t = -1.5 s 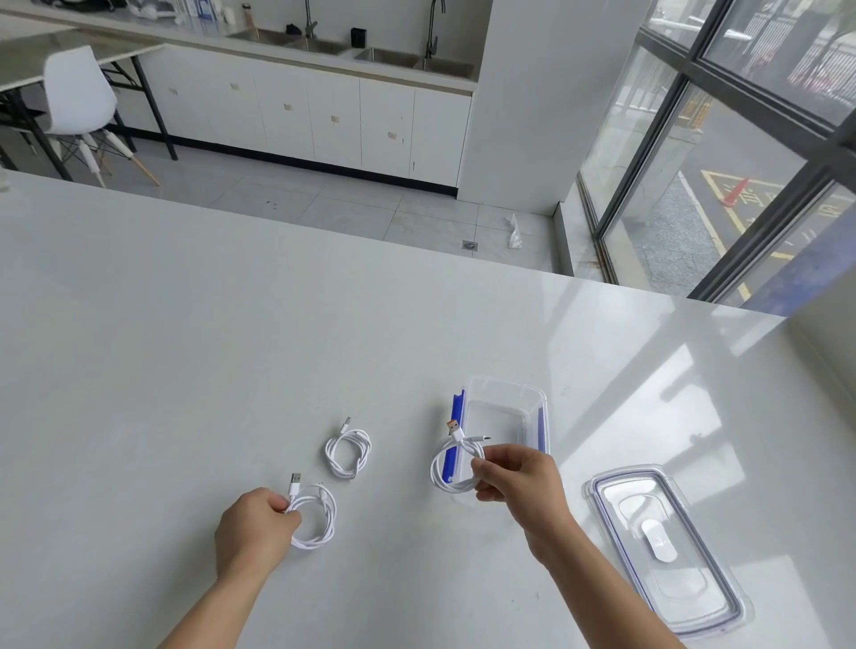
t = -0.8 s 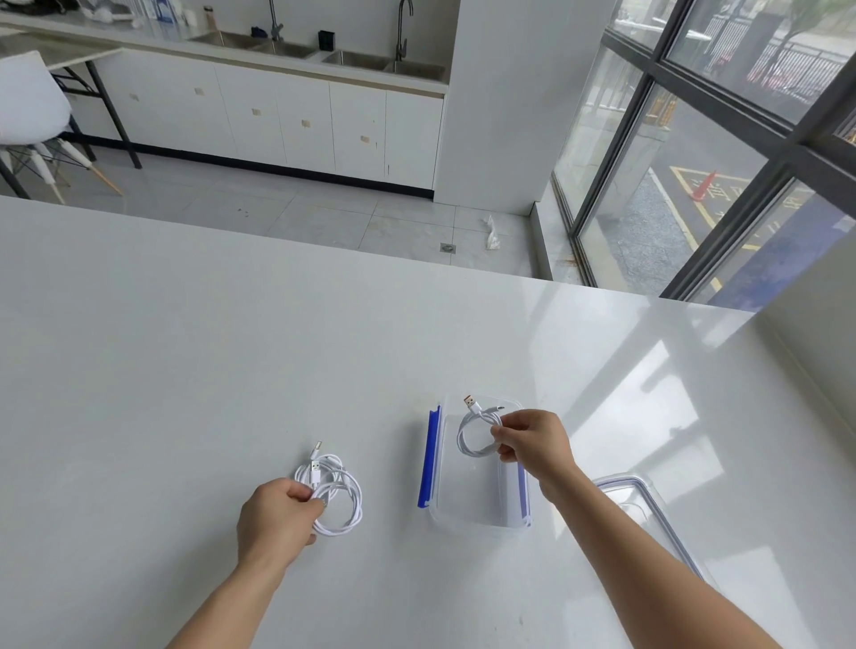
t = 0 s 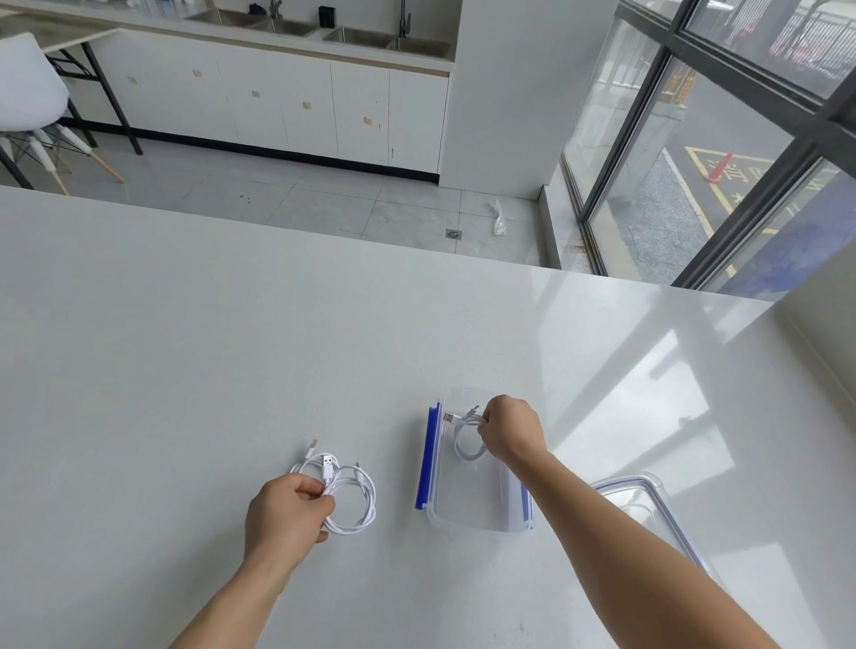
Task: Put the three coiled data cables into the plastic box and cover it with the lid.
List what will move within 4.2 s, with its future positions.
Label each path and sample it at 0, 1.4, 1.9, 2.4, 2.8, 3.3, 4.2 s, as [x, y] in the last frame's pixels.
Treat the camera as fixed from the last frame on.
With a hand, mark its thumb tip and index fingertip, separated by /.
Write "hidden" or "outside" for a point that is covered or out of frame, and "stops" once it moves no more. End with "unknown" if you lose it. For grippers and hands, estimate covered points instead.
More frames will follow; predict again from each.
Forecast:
coiled white data cable: [349, 499] [438, 497] [499, 452] [478, 487] [473, 500] stops
left hand: [325, 506]/[327, 497] [418, 494]/[415, 488] [439, 473]/[428, 445] [434, 484]/[438, 467] [437, 486]/[438, 461] [369, 496]/[367, 469] [266, 478]/[252, 452]
right hand: [499, 431]/[496, 433] [466, 498]/[466, 507] [528, 455]/[522, 461] [506, 465]/[496, 465] [497, 478]/[495, 471] [470, 453]/[477, 455] [331, 473]/[342, 467]

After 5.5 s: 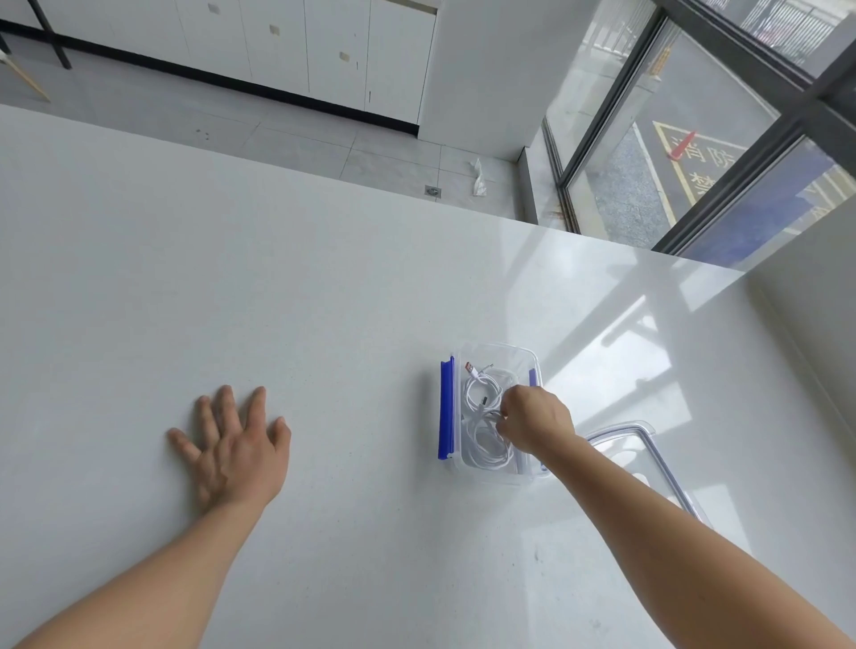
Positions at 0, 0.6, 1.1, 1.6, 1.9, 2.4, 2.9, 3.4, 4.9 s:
clear plastic lid with blue rim: [638, 468] [638, 468] [638, 468] [640, 486] [649, 486] [595, 377] [488, 395] [492, 404] [491, 408]
left hand: [275, 424]/[255, 397] [305, 428]/[284, 395] [457, 427]/[456, 412] [454, 421]/[458, 420] [454, 422]/[460, 411] [458, 422]/[454, 399] [444, 408]/[461, 422] [465, 420]/[459, 412] [459, 424]/[455, 422]
right hand: [508, 420]/[514, 421] [522, 418]/[520, 419] [610, 484]/[609, 477] [617, 512]/[622, 512] [643, 511]/[647, 518] [674, 393]/[660, 397] [553, 403]/[542, 414] [546, 408]/[548, 406] [543, 422]/[550, 420]

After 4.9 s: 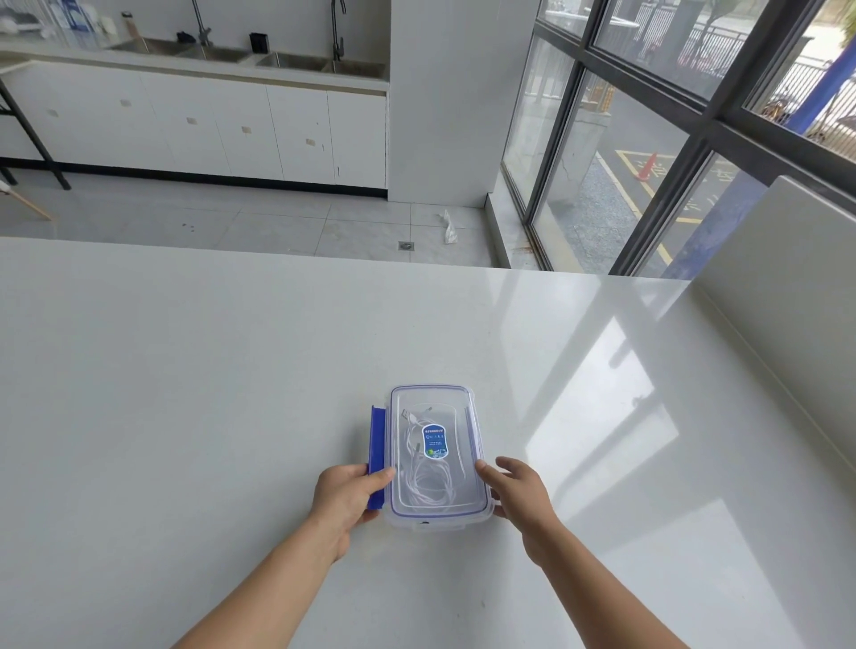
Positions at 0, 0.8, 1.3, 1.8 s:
left hand: [392, 474]/[390, 472] [401, 471]/[385, 478] [442, 437]/[424, 392] [450, 452]/[429, 403]
right hand: [476, 460]/[493, 457] [473, 463]/[489, 460] [475, 460]/[491, 462] [479, 465]/[488, 484]

